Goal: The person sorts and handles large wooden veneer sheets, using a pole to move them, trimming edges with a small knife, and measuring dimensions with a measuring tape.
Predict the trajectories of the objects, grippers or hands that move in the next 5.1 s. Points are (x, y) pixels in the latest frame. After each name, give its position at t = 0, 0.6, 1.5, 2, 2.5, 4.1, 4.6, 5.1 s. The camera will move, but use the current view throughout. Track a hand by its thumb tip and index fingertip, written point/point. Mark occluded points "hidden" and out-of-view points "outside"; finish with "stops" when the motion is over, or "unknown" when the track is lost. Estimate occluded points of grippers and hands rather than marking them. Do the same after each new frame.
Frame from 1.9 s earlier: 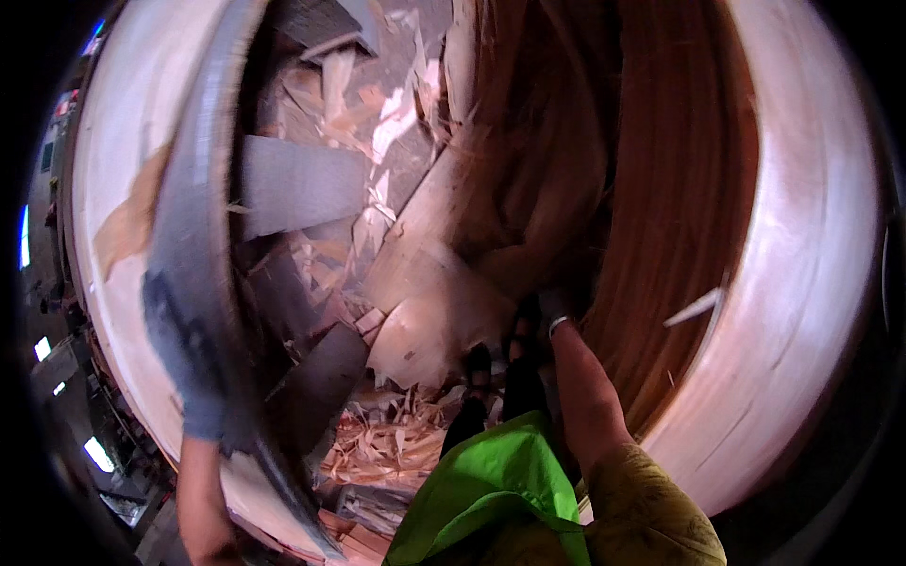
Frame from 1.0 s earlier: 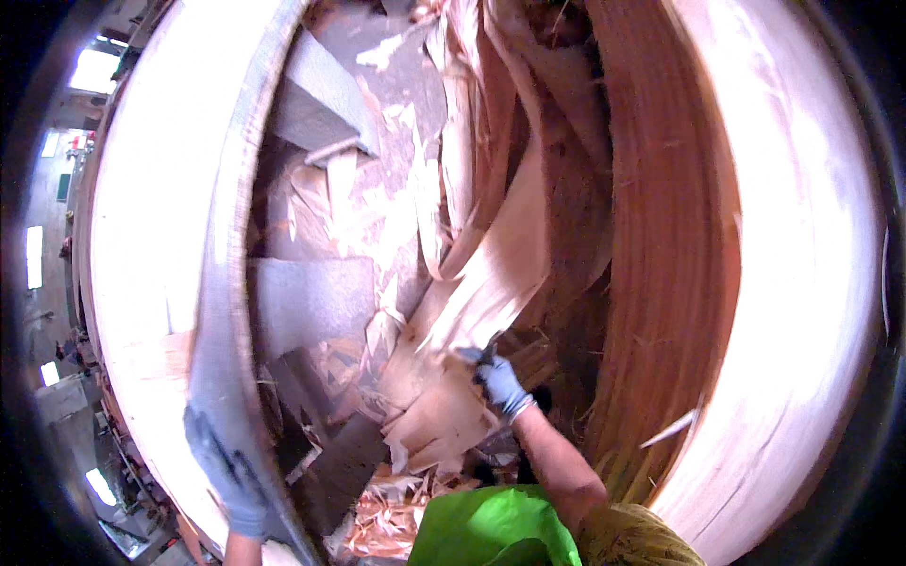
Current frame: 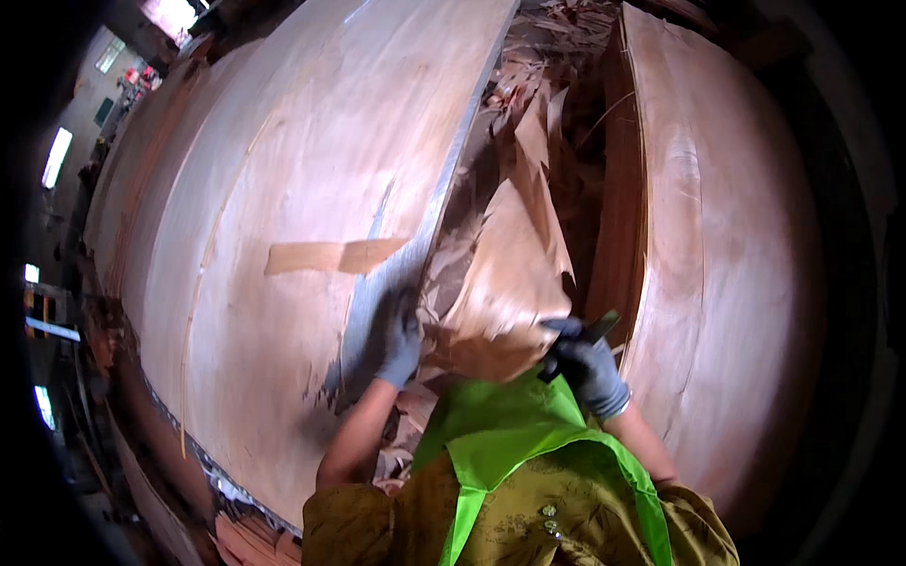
long wood veneer sheet: (512, 262) (527, 224) (453, 170) (470, 186) (495, 195) (581, 22) outside (269, 76)
small dark knife: (587, 340) (592, 286) (403, 206) (407, 216) (559, 136) hidden (512, 216) hidden
left hand: (418, 321)/(408, 297) (502, 305)/(488, 315) (463, 292)/(461, 296) (498, 323)/(493, 316) (504, 301)/(493, 282) unknown
right hand: (563, 348)/(545, 326) (577, 285)/(568, 287) (403, 201)/(411, 197) (405, 211)/(419, 212) (541, 145)/(535, 141) (619, 230)/(604, 236) (530, 185)/(497, 210) (466, 208)/(465, 200)

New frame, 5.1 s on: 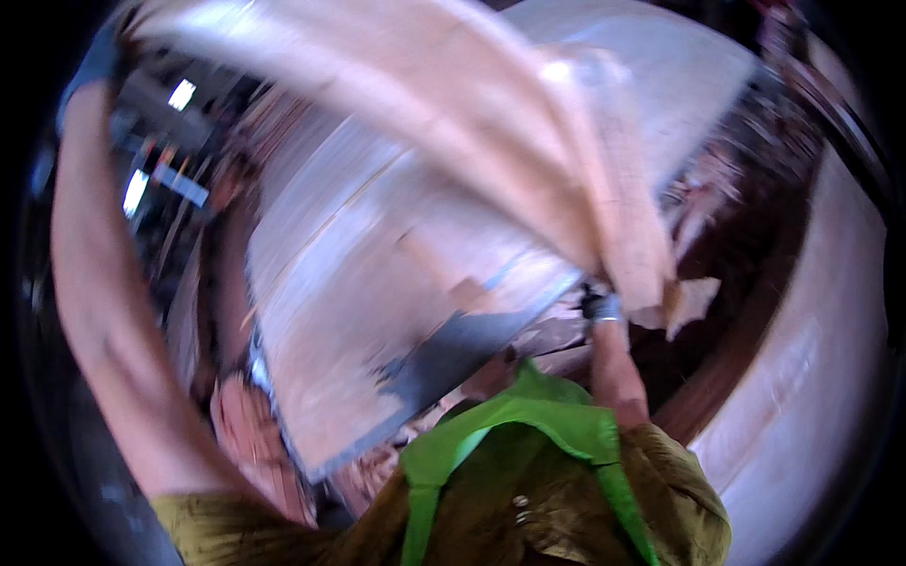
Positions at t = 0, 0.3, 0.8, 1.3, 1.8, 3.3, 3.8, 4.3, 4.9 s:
long wood veneer sheet: (446, 106) (461, 115) (392, 232) (386, 173) (417, 290) (450, 280) (522, 276) (506, 311) (471, 319)
small dark knife: hidden hidden hidden hidden hidden (655, 134) (662, 195) (671, 201) (680, 207)
left hand: (140, 8)/outside (154, 74)/(160, 59) (304, 243)/(303, 226) (252, 330)/(254, 319) (341, 389)/(327, 378) (402, 330)/(413, 317) (382, 399)/(383, 395) (399, 418)/(403, 412) (391, 403)/(398, 408)
right hand: (589, 291)/(593, 283) (617, 303)/(618, 297) (776, 219)/(772, 217) outside (666, 93)/(664, 93) (642, 123)/(634, 123) (648, 194)/(651, 199) (646, 200)/(643, 203) (673, 216)/(662, 211)

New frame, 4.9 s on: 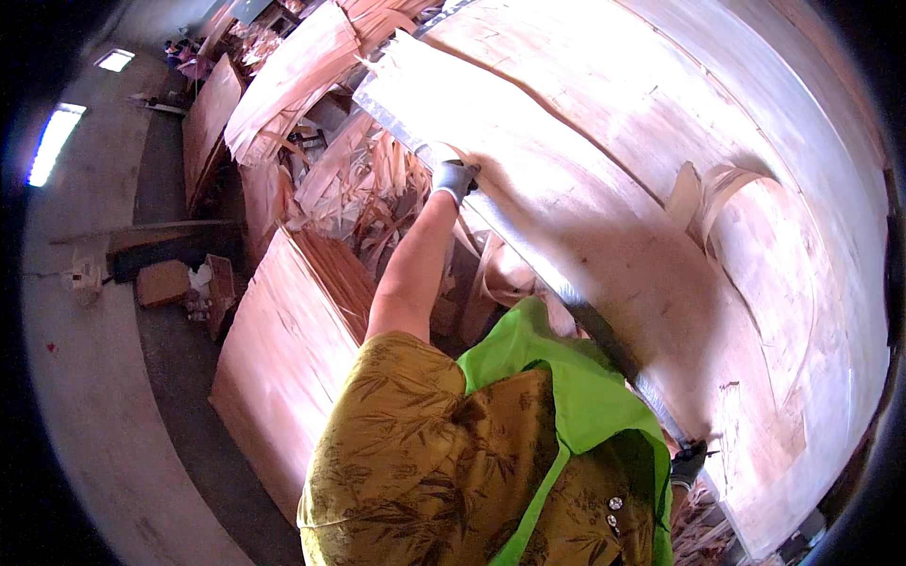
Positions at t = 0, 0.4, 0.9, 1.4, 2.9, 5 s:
long wood veneer sheet: (602, 233) (595, 215) (598, 234) (592, 211) (626, 267) (626, 267)
small dark knife: (695, 456) (697, 449) (693, 447) (698, 467) (500, 159) (621, 190)
left hand: (480, 163)/(477, 172) (502, 177)/(481, 159) (593, 212)/(576, 176) (511, 149)/(505, 136) (480, 134)/(481, 105) (461, 106)/(467, 84)
right hand: (689, 447)/(696, 435) (703, 440)/(698, 433) (702, 438)/(695, 437) (703, 462)/(708, 458) (501, 162)/(509, 158) (612, 187)/(624, 197)

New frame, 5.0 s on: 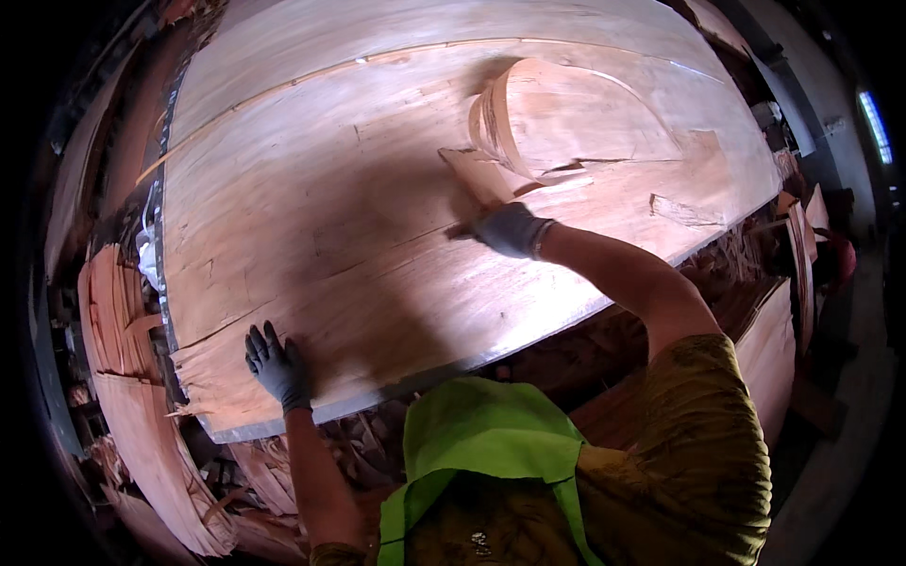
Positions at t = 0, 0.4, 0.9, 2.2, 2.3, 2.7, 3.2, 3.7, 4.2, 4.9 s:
long wood veneer sheet: (460, 269) (460, 269) (460, 269) (460, 269) (460, 269) (523, 205) (518, 158) (335, 143) (366, 186) (366, 186)
small dark knife: (464, 233) (531, 230) (592, 228) (633, 181) (638, 195) (654, 169) (678, 53) (622, 150) (552, 253) (574, 249)
left hand: (286, 342)/(265, 322) (473, 247)/(453, 215) (459, 254)/(462, 219) (479, 246)/(473, 216) (483, 246)/(473, 217) (490, 242)/(462, 206) (492, 248)/(470, 216) (506, 259)/(505, 243) (506, 257)/(505, 246) (234, 335)/(231, 330)
right hand: (461, 243)/(470, 233) (491, 228)/(498, 223) (599, 232)/(590, 227) (640, 192)/(634, 165) (639, 187)/(634, 173) (654, 180)/(649, 172) (680, 57)/(678, 56) outside (536, 245)/(532, 254) (555, 243)/(564, 235)

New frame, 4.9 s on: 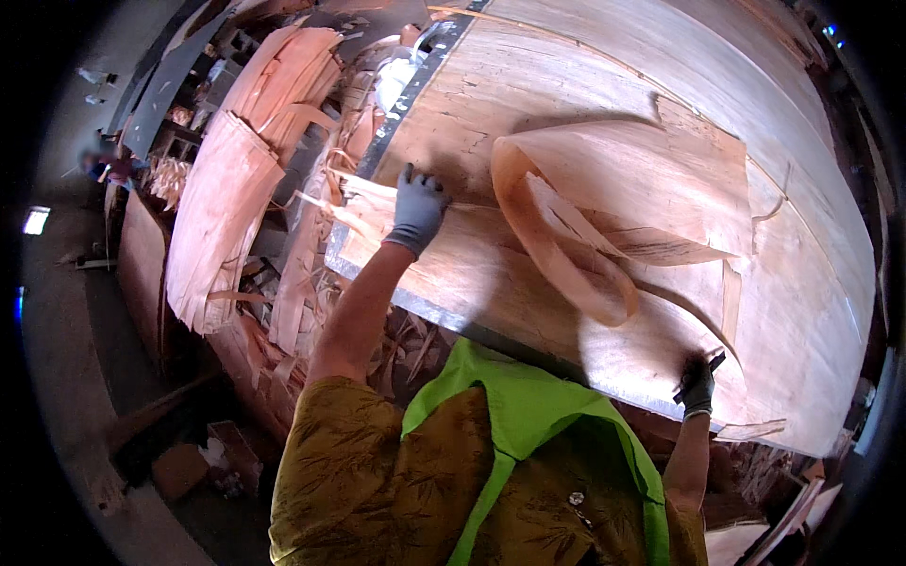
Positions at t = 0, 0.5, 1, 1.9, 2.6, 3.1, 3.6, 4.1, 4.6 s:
long wood veneer sheet: (609, 195) (598, 197) (604, 196) (608, 159) (607, 169) (605, 152) (377, 94) (295, 94) (302, 146)
small dark knife: (706, 371) (705, 372) (701, 373) (690, 370) (690, 370) (695, 366) (689, 336) (442, 233) hidden
left hand: (442, 205)/(442, 198) (468, 222)/(475, 204) (509, 256)/(513, 238) (641, 197)/(644, 186) (679, 230)/(685, 214) (637, 93)/(629, 87) outside unknown
right hand: (701, 356)/(708, 355) (705, 357)/(703, 363) (704, 355)/(698, 366) (692, 354)/(697, 348) (693, 356)/(703, 349) (698, 352)/(703, 342) (673, 342)/(668, 337) (427, 234)/(448, 204) (441, 192)/(452, 182)

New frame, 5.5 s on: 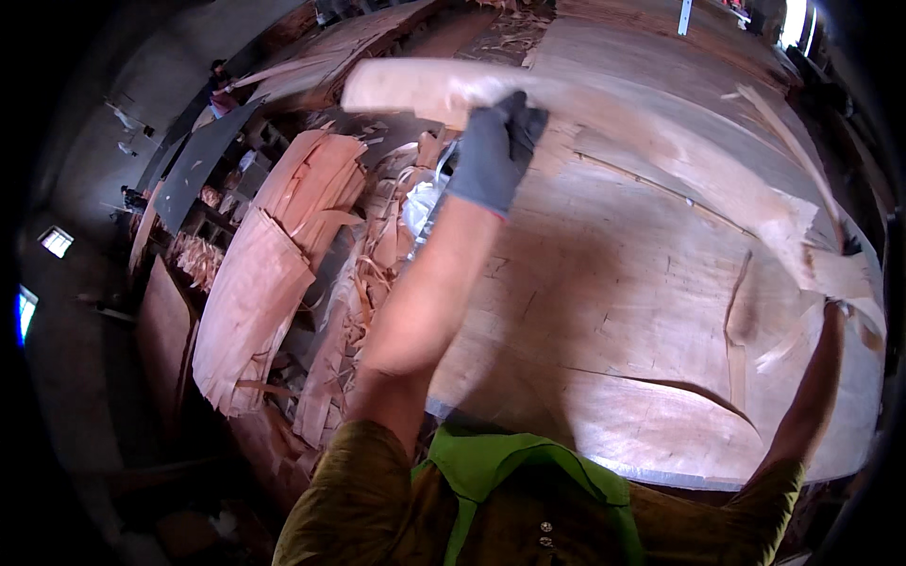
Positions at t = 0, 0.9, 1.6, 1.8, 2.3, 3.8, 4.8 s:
long wood veneer sheet: (637, 134) (627, 274) (566, 244) (577, 230) (551, 254) (535, 267) (535, 267)
small dark knife: hidden (726, 371) (668, 306) (703, 315) (666, 364) (693, 365) (481, 182)
left hand: (507, 99)/(515, 96) (534, 280)/(532, 276) (461, 233)/(463, 231) (465, 179)/(467, 181) (446, 251)/(440, 251) (424, 264)/(410, 254) (476, 198)/(477, 187)
right hand: (793, 273)/(796, 265) (745, 361)/(731, 358) (677, 283)/(678, 295) (708, 293)/(704, 285) (667, 336)/(667, 346) (688, 347)/(690, 348) (488, 184)/(493, 183)

